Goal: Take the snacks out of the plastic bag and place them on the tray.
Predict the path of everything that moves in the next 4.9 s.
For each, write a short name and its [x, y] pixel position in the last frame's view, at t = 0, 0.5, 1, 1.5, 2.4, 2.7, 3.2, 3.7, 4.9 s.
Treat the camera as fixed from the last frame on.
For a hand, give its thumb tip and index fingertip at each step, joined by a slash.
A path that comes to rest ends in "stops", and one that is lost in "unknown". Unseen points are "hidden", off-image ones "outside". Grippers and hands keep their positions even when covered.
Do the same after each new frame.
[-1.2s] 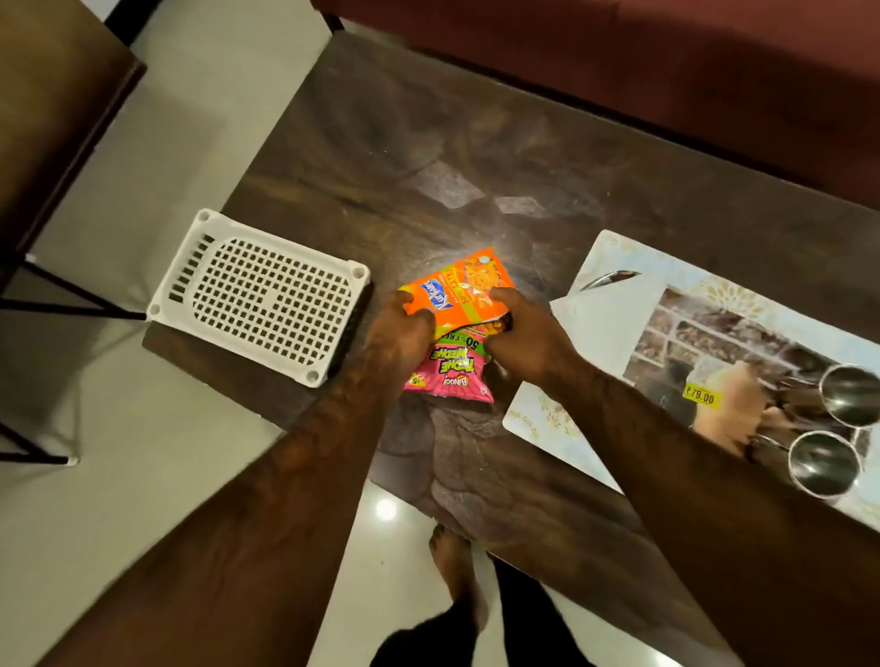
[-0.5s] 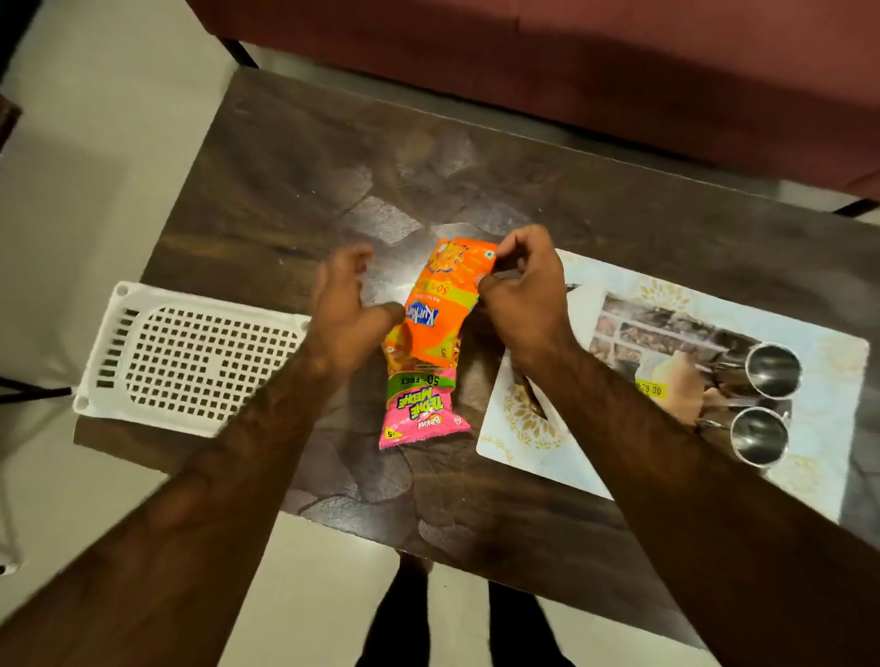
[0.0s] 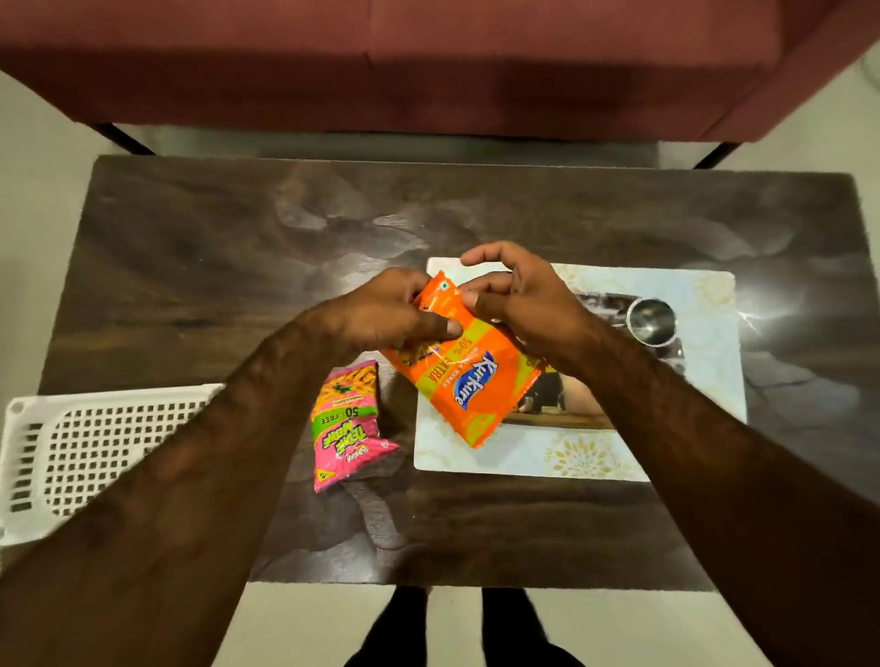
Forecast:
orange Kurkure snack packet: [462, 363] [525, 308] [527, 316] [529, 321] [537, 319] stops
pink Tedhe Medhe snack packet: [348, 424] [348, 424] [348, 424] [348, 424] [348, 424] [342, 422] [339, 414] [487, 352] [542, 385]
left hand: [457, 329]/[455, 315] [505, 285]/[497, 286] [476, 277]/[485, 277] [484, 288]/[485, 283] [343, 357]/[335, 348] [329, 390]/[316, 404] [340, 388]/[335, 389] [495, 342]/[481, 320] [510, 304]/[486, 296]
right hand: [476, 301]/[474, 269] [566, 313]/[575, 289] [580, 320]/[572, 311] [560, 341]/[587, 303] [423, 397]/[412, 384] [354, 443]/[371, 417] [347, 456]/[349, 430] [500, 433]/[489, 402] [576, 406]/[568, 409]

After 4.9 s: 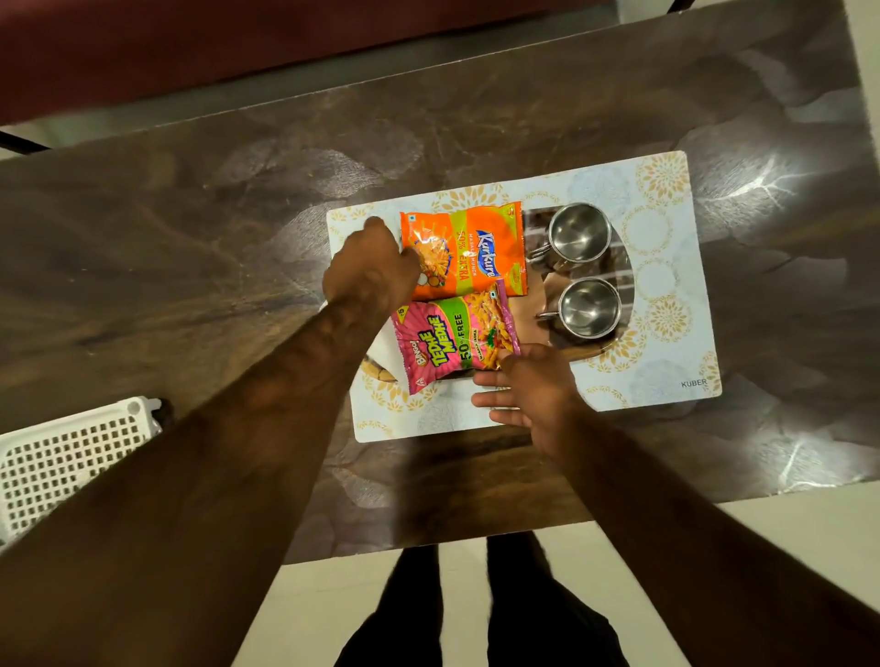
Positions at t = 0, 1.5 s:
left hand: [412, 249]/[388, 245] [454, 359]/[451, 317]
right hand: [504, 349]/[492, 356] [470, 378]/[470, 314]

